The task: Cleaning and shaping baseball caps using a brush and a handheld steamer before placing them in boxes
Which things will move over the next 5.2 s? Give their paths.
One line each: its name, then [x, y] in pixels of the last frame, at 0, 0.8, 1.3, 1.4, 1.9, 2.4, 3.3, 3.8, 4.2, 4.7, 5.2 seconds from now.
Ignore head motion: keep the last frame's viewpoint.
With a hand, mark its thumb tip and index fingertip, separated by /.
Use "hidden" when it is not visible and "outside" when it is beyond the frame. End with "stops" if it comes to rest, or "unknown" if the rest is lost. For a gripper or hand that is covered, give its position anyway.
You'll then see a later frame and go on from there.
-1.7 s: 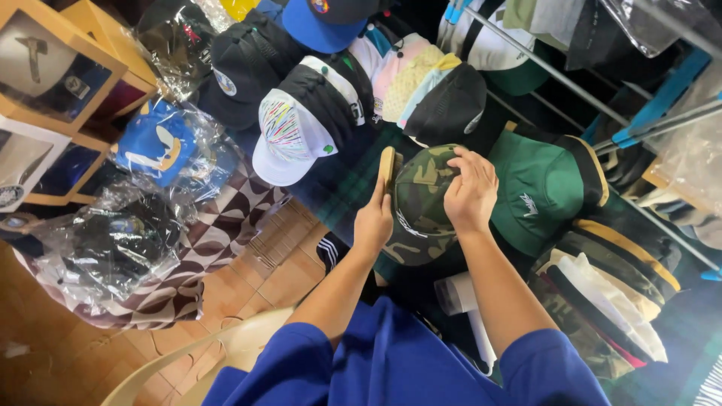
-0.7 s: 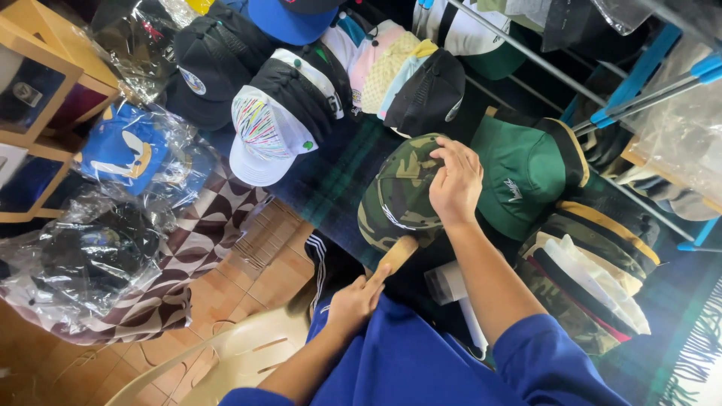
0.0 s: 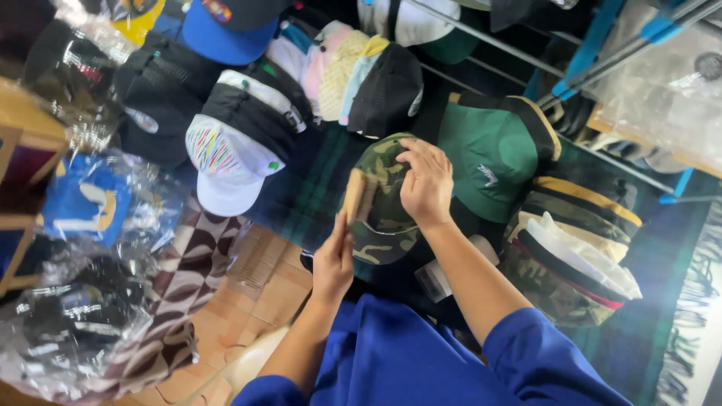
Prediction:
wooden cap brush: [354, 205] [395, 120] [323, 166] [319, 164] hidden hidden hidden hidden hidden hidden hidden
left hand: [350, 236]/[343, 211] [370, 142]/[385, 127] [315, 192]/[328, 170] [320, 186]/[331, 169] outside unknown
right hand: [419, 164]/[399, 162] [435, 168]/[423, 158] [437, 174]/[428, 161] [437, 176]/[428, 163] outside unknown

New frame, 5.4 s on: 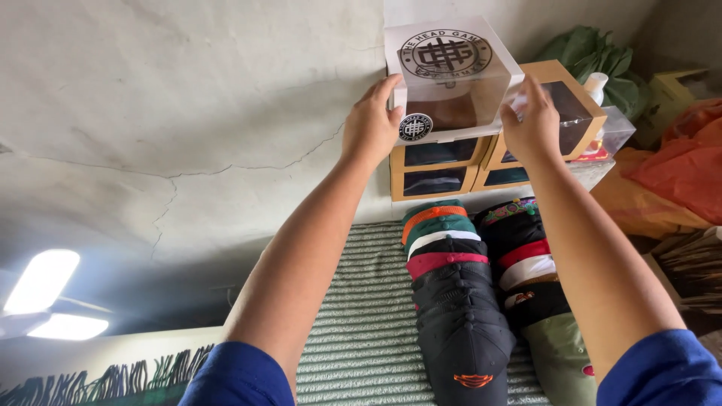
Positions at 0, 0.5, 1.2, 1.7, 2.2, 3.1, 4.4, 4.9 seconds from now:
white window box with round logo: [451, 81] [439, 102] stops
left hand: [395, 109]/[398, 76] [284, 204]/[292, 186] unknown
right hand: [509, 105]/[513, 95] [411, 194]/[410, 202] unknown

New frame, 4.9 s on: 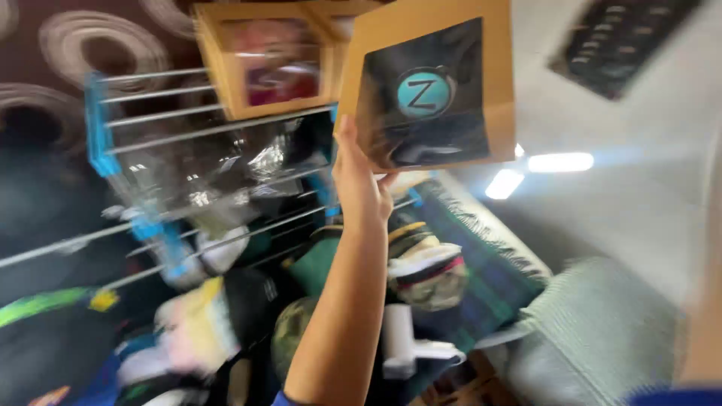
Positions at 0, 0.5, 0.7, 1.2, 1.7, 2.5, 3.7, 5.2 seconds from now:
wooden cap brush: [238, 386] [238, 386] [238, 386] [238, 386] [238, 386] [238, 386] [238, 386] outside
brown window box with navy Y cap: [429, 88] outside outside outside outside outside hidden hidden
left hand: [347, 124]/[359, 125] [657, 142]/[650, 136] outside outside outside outside [450, 359]/[451, 353] outside

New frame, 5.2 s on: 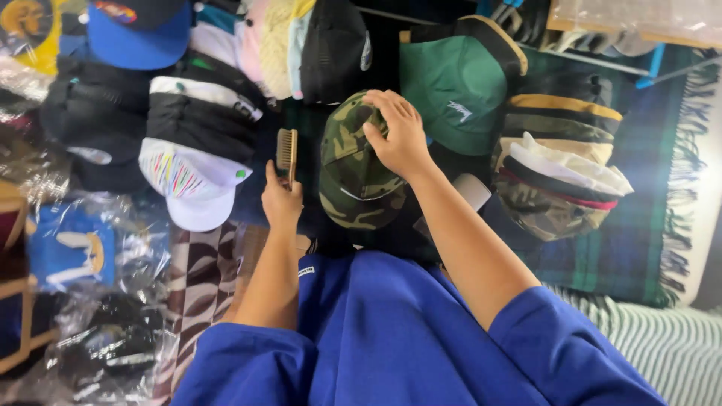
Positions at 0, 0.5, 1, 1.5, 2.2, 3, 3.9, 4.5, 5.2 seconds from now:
wooden cap brush: [285, 165] [334, 108] [311, 104] [315, 110] [330, 134] [317, 138] [337, 109] [301, 146] [375, 218]
left hand: [292, 183]/[270, 159] [319, 138]/[318, 114] [304, 121]/[309, 102] [305, 123]/[309, 108] [318, 155]/[320, 125] [308, 165]/[307, 136] [324, 111]/[328, 92] [294, 159]/[304, 162] [366, 220]/[349, 210]
right hand: [369, 121]/[368, 97] [371, 122]/[370, 103] [390, 115]/[391, 98] [392, 114]/[391, 100] [395, 113]/[393, 98] [390, 104]/[392, 98] [386, 106]/[388, 93] stops

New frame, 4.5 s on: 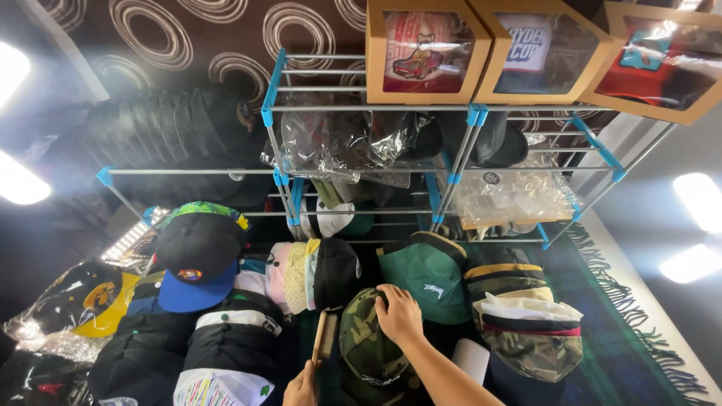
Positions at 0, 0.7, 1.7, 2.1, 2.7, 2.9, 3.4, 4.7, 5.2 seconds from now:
wooden cap brush: [322, 343] [399, 395] [308, 371] [327, 324] [329, 319] [319, 363] [278, 368] [305, 352] [335, 288]
left hand: [313, 361]/[320, 365] outside/[371, 404] [315, 391]/[310, 395] [332, 351]/[327, 331] [334, 346]/[329, 328] [319, 380]/[316, 359] outside [278, 400]/[289, 392] [300, 382]/[306, 370]
right hand: [379, 298]/[379, 288] [380, 299]/[381, 288] [382, 297]/[382, 288] [388, 298]/[386, 287] [387, 298]/[386, 288] [386, 299]/[385, 289] [305, 346]/[292, 339] [284, 404]/[288, 391] [350, 311]/[340, 298]

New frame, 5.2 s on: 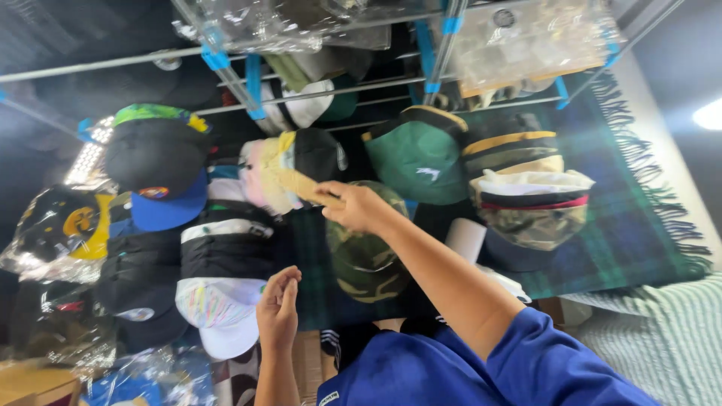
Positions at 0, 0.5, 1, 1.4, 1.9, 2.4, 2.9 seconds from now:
wooden cap brush: [309, 189] [439, 237] [365, 176] [422, 210] [422, 229] [408, 293] [369, 315]
left hand: [292, 283]/[296, 271] [362, 203]/[353, 190] [368, 210]/[359, 187] [380, 214]/[380, 190] stops
right hand: [331, 211]/[319, 197] [461, 250]/[445, 234] [384, 186]/[372, 176] [429, 225]/[430, 215] [423, 252]/[430, 239] [407, 312]/[418, 298] [373, 338]/[373, 322]

